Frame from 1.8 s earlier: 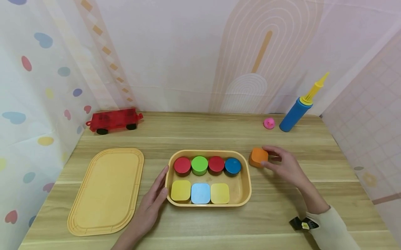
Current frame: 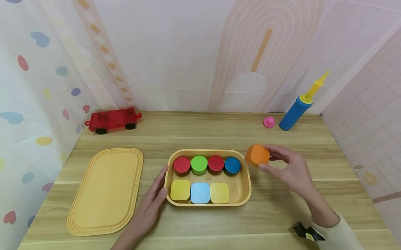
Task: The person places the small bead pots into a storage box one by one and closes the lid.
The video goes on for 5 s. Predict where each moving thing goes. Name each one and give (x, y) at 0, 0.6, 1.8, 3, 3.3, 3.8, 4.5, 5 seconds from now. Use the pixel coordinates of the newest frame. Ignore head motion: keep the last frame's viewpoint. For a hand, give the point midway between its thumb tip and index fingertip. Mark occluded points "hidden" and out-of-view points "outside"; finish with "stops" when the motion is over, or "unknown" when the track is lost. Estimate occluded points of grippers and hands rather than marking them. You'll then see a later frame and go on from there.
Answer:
orange square bead pot: (258, 156) (245, 166) (239, 177) (237, 187) stops
right hand: (251, 155) (239, 166) (230, 177) (228, 185) (226, 184) (229, 181) (238, 170) (237, 172)

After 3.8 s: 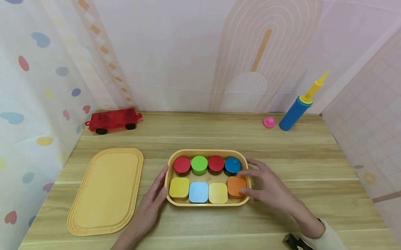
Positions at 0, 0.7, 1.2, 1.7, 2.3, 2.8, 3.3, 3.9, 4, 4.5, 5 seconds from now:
yellow storage box lid: (107, 191) (107, 191) (107, 191) (107, 191) (107, 191) (107, 191) (107, 191) (106, 192) (106, 192) (110, 190) (110, 181)
left hand: (160, 175) (153, 174) (121, 168) (89, 163) (71, 174) (72, 179) (74, 185) (72, 187) (72, 188) (78, 180) (74, 173)
right hand: (229, 181) (238, 170) (237, 172) (239, 174) stops

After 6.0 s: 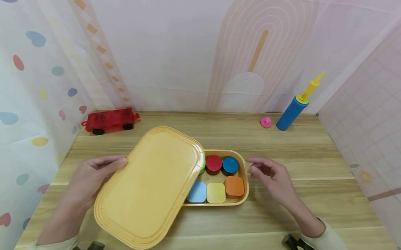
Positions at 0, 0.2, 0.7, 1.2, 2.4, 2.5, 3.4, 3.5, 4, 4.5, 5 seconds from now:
yellow storage box lid: (151, 186) (170, 193) (192, 203) (198, 198) (213, 168) (213, 166) (215, 148) (214, 148) (215, 152) (210, 164) (207, 173)
left hand: (119, 157) (142, 161) (169, 168) (167, 161) (158, 166) (157, 165) (150, 153) (149, 154) (145, 154) (146, 165) (149, 174)
right hand: (239, 163) (231, 163) (224, 166) (229, 166) (249, 163) (249, 163) (252, 154) (251, 154) (257, 151) (250, 159) (247, 168)

